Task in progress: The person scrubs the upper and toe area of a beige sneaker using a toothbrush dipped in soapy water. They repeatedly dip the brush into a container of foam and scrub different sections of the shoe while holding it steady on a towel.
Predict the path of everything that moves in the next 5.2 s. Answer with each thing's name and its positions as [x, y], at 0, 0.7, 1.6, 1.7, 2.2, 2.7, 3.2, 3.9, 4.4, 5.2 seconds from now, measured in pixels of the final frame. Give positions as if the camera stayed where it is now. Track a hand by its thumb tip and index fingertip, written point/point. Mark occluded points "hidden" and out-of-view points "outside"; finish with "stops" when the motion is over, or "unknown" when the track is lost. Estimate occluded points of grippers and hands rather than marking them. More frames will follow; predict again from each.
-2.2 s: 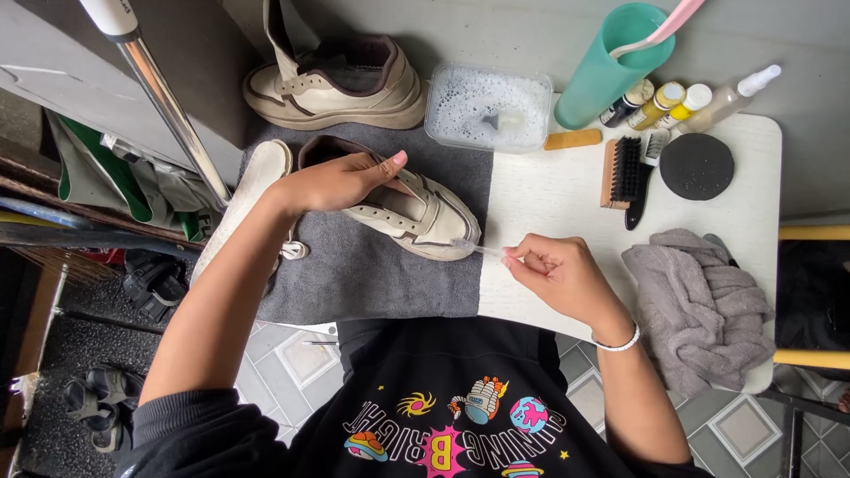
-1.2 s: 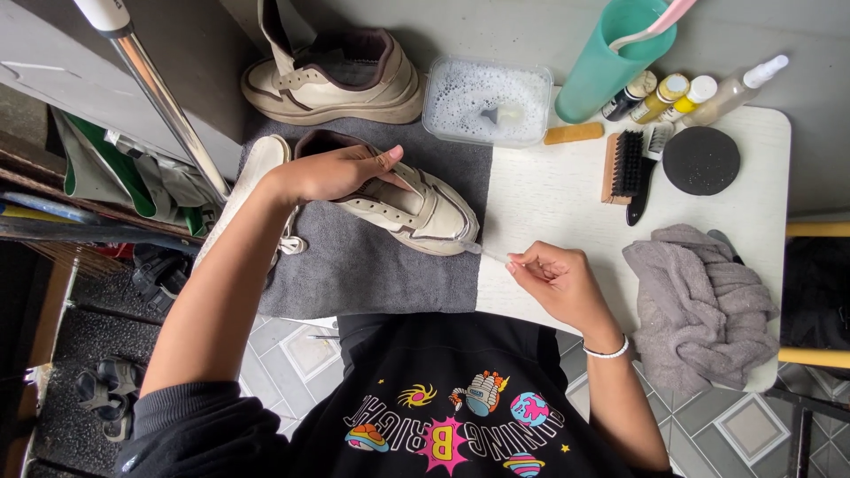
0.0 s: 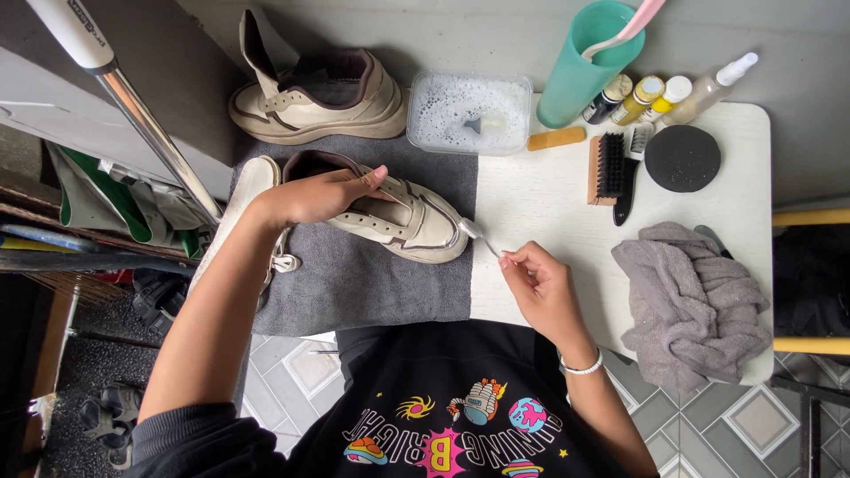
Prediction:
clear toothbrush: [493, 250] [490, 254] [485, 249] [476, 233] [491, 250] [482, 262] [477, 270] [465, 273] [473, 275] [527, 200]
left hand: [387, 165]/[392, 207] [388, 169]/[382, 213] [397, 168]/[378, 213] [394, 167]/[379, 210] [394, 168]/[378, 210] [407, 163]/[389, 214] [409, 167]/[387, 215] [396, 169]/[380, 210] stops
right hand: [504, 262]/[505, 268] [500, 268]/[498, 274] [492, 257]/[493, 266] [484, 241]/[484, 251] [497, 258]/[498, 268] [490, 280]/[486, 287] [481, 291]/[481, 299] [470, 290]/[470, 291] [479, 295]/[479, 297] [541, 212]/[536, 222]

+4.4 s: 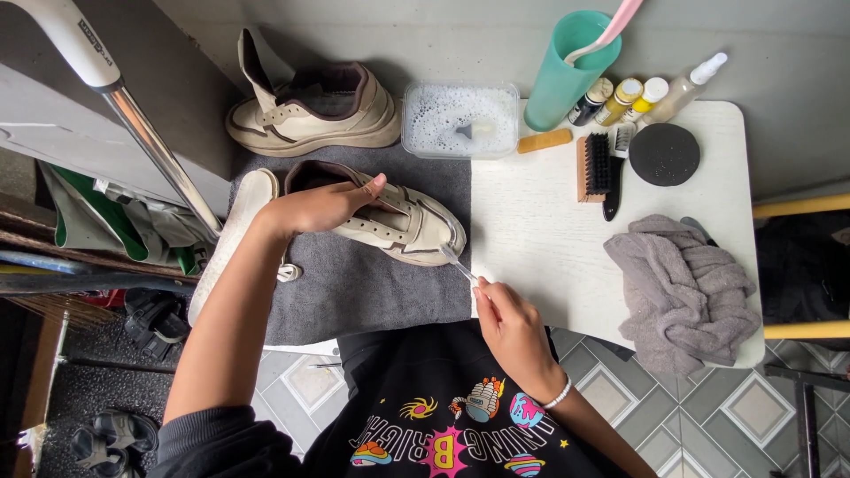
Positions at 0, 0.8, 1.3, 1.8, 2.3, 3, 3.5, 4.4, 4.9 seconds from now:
clear toothbrush: [470, 276] [519, 201] [502, 141] [486, 226] [483, 246] [482, 259] [475, 251] [466, 224] [456, 212]
left hand: [392, 175]/[375, 216] [395, 175]/[378, 218] [392, 172]/[377, 216] [395, 171]/[389, 220] [402, 176]/[381, 223] [392, 172]/[393, 223] [391, 168]/[390, 221] [387, 173]/[377, 222] [385, 176]/[371, 221]
right hand: [478, 296]/[477, 297] [533, 211]/[529, 221] [508, 146]/[506, 151] [501, 240]/[495, 236] [495, 257]/[498, 264] [491, 267]/[496, 271] [485, 260]/[489, 264] [481, 233]/[485, 237] [465, 220]/[473, 232]

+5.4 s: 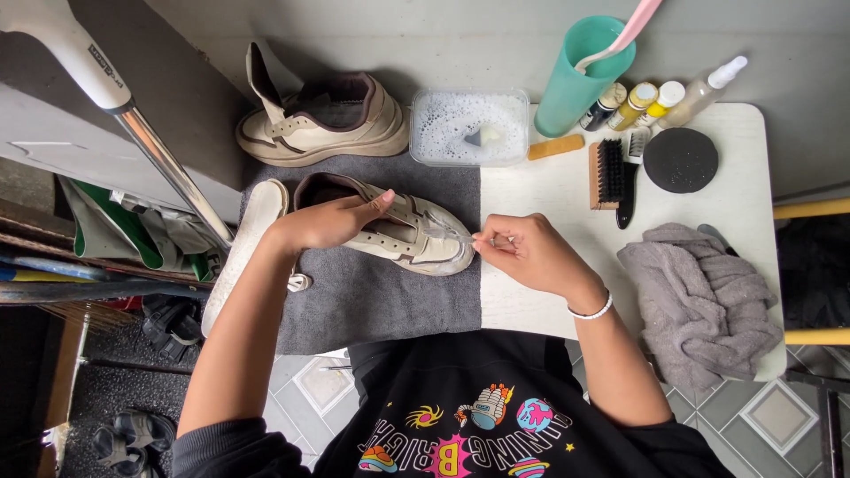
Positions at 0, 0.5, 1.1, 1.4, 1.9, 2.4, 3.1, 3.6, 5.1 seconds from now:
clear toothbrush: [470, 239] [466, 248] [458, 244] [458, 234] [455, 247] [459, 239] [459, 246] [465, 247] [475, 277]
right hand: [481, 243]/[491, 256] [477, 259]/[486, 267] [471, 253]/[482, 264] [474, 241]/[486, 253] [470, 256]/[481, 264] [473, 246]/[483, 254] [469, 253]/[482, 263] [478, 255]/[489, 263] [482, 285]/[488, 293]

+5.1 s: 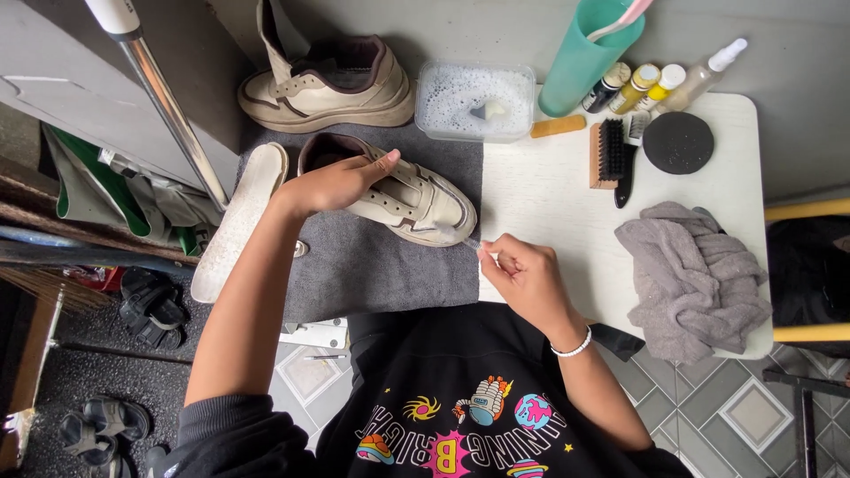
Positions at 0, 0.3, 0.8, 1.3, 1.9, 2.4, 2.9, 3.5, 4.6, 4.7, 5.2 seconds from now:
clear toothbrush: [477, 246] [485, 243] [470, 244] [485, 233] [476, 247] [467, 250] [454, 250] [442, 237] [451, 233] [439, 227] [442, 228]
left hand: [406, 147]/[394, 190] [422, 152]/[400, 187] [420, 150]/[402, 186] [403, 147]/[394, 188] [404, 147]/[391, 186] [403, 149]/[390, 192] [409, 149]/[398, 190] stops
right hand: [483, 254]/[488, 261] [494, 252]/[498, 262] [479, 253]/[484, 261] [495, 241]/[501, 248] [487, 254]/[493, 266] [475, 258]/[478, 261] [462, 256]/[465, 265] [452, 242]/[461, 259] [462, 237]/[476, 259] [451, 231]/[466, 255] [457, 238]/[452, 241]

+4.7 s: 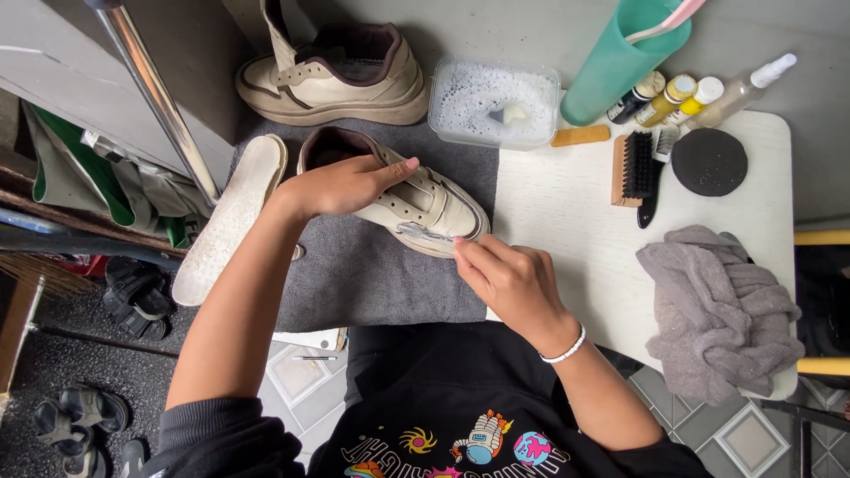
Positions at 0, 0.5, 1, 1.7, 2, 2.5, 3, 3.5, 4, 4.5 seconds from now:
clear toothbrush: [448, 239] [451, 241] [479, 253] [450, 251] [504, 265] [499, 260] [500, 251] [512, 256] [506, 250] [519, 247]
right hand: [461, 244]/[476, 272] [467, 252]/[461, 255] [501, 260]/[498, 266] [464, 258]/[458, 263] [513, 274]/[511, 273] [507, 273]/[508, 275] [503, 261]/[509, 266] [520, 265]/[526, 274] [511, 259]/[518, 267] [524, 257]/[531, 267]

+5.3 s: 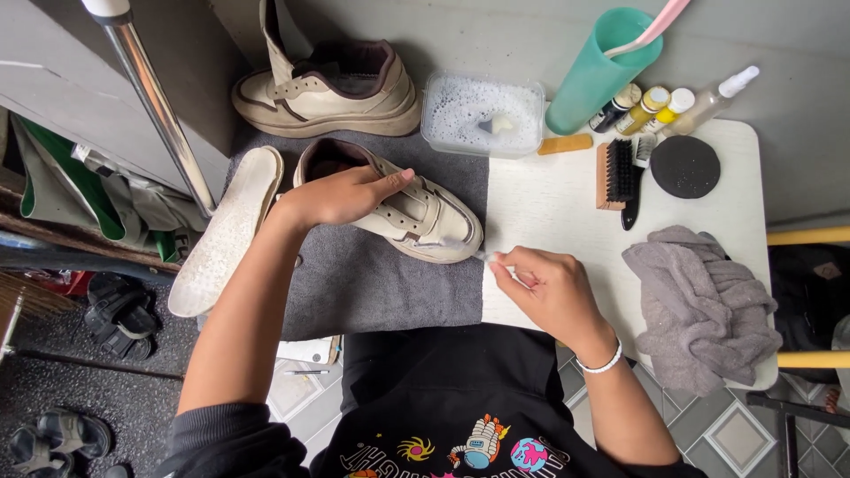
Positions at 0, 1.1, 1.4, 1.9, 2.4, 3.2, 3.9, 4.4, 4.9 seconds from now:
clear toothbrush: [487, 256] [469, 246] [477, 231] [534, 121] [526, 121] [487, 223] [491, 220] [493, 221] [479, 211]
left hand: [416, 164]/[407, 195] [415, 167]/[408, 205] [413, 170]/[406, 204] [410, 168]/[404, 197] [413, 171]/[408, 201] [413, 170]/[406, 204] [406, 175]/[404, 200] stops
right hand: [498, 264]/[504, 273] [485, 254]/[492, 260] [489, 240]/[495, 246] [543, 131]/[546, 135] [532, 127]/[532, 130] [504, 232]/[502, 236] [510, 228]/[512, 232] [511, 228]/[513, 238] [494, 220]/[500, 233]

